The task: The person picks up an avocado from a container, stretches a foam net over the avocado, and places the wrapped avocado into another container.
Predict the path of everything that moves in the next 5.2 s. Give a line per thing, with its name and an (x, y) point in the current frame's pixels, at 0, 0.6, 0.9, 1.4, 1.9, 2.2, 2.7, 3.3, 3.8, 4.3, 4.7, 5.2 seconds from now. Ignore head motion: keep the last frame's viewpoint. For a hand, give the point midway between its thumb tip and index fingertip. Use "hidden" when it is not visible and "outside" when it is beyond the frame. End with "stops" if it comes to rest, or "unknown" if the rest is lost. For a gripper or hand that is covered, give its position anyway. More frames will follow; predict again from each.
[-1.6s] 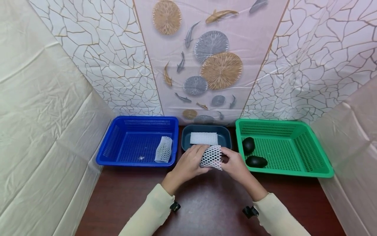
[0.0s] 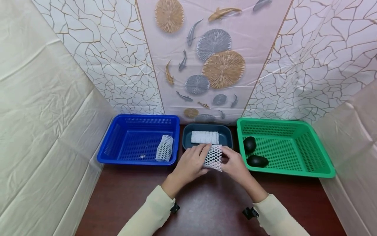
dark avocado: (210, 157) (202, 152) (193, 147) (179, 141) (161, 137) (155, 137) (150, 138) (149, 145) (150, 147) stops
white foam net sleeve: (212, 157) (204, 152) (195, 147) (181, 140) (162, 136) (156, 136) (150, 138) (149, 145) stops
left hand: (214, 155) (206, 151) (198, 146) (183, 140) (166, 137) (158, 136) (153, 138) (152, 142) stops
right hand: (218, 156) (218, 152) (222, 150) (228, 148) (222, 152) (212, 154) (192, 159) (181, 165) (179, 169) stops

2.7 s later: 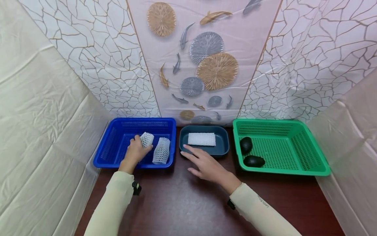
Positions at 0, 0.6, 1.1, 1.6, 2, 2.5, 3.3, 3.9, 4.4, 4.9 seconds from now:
dark avocado: (145, 141) (145, 148) (147, 150) (148, 151) (148, 151) (146, 151) stops
white foam net sleeve: (146, 140) (145, 148) (147, 150) (148, 151) (148, 151) (146, 151) stops
left hand: (149, 141) (148, 145) (150, 146) (151, 146) (151, 147) (149, 146) (149, 137) (160, 133) (175, 138) (191, 146)
right hand: (188, 161) (178, 167) (176, 171) (176, 172) (176, 172) (176, 172) (177, 171) (191, 164) (211, 157) (232, 149)

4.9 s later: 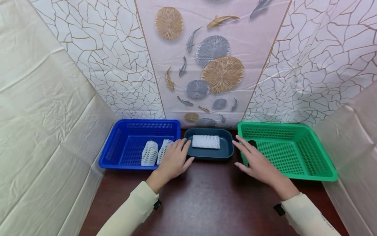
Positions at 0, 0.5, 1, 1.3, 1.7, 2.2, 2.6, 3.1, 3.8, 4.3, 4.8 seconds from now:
dark avocado: (252, 144) (252, 144) (252, 144) (252, 144) (250, 148) (250, 147) (250, 146) (253, 144) (256, 143) (254, 146) (245, 151)
left hand: (195, 148) (203, 153) (206, 156) (205, 156) stops
right hand: (237, 152) (254, 146) (256, 141) (256, 140) (257, 141) (253, 147) (252, 148) (256, 143) (258, 140) (255, 142) (245, 148)

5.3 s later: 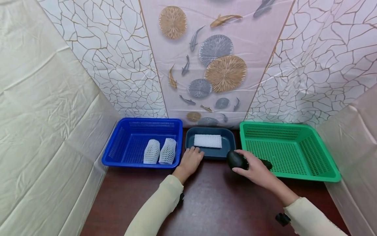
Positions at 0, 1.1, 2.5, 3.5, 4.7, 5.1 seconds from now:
dark avocado: (237, 161) (227, 179) (224, 181) (224, 182) (228, 183) (228, 183)
left hand: (204, 154) (204, 154) (204, 154) (204, 154) (208, 147) (209, 143)
right hand: (237, 158) (228, 177) (226, 178) (226, 179) (229, 159) (229, 147)

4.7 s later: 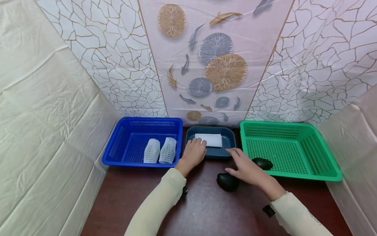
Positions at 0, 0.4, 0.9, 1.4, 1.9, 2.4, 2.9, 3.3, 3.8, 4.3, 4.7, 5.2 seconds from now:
white foam net sleeve: (209, 140) (209, 140) (209, 140) (209, 140) (211, 141) (212, 139) (212, 136) (213, 134) (216, 139) (217, 141) (214, 140) (215, 144)
left hand: (209, 146) (210, 142) (210, 140) (210, 141) (210, 142) (209, 139) (207, 133) (207, 135) (209, 133) (217, 142) (220, 144) (220, 146)
right hand: (229, 158) (229, 146) (224, 140) (223, 138) (222, 139) (222, 139) (222, 135) (224, 134) (227, 138) (226, 143) (224, 144) (224, 146)

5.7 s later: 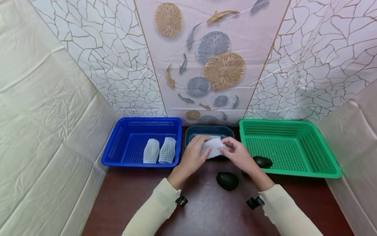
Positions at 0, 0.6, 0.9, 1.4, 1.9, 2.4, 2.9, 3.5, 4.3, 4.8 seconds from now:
white foam net sleeve: (213, 147) (211, 148) (211, 149) (210, 151) (210, 153) (209, 153) (210, 155) (210, 155) stops
right hand: (223, 145) (225, 145) (223, 147) (221, 149) (222, 152) (222, 156) (222, 158) (224, 153) stops

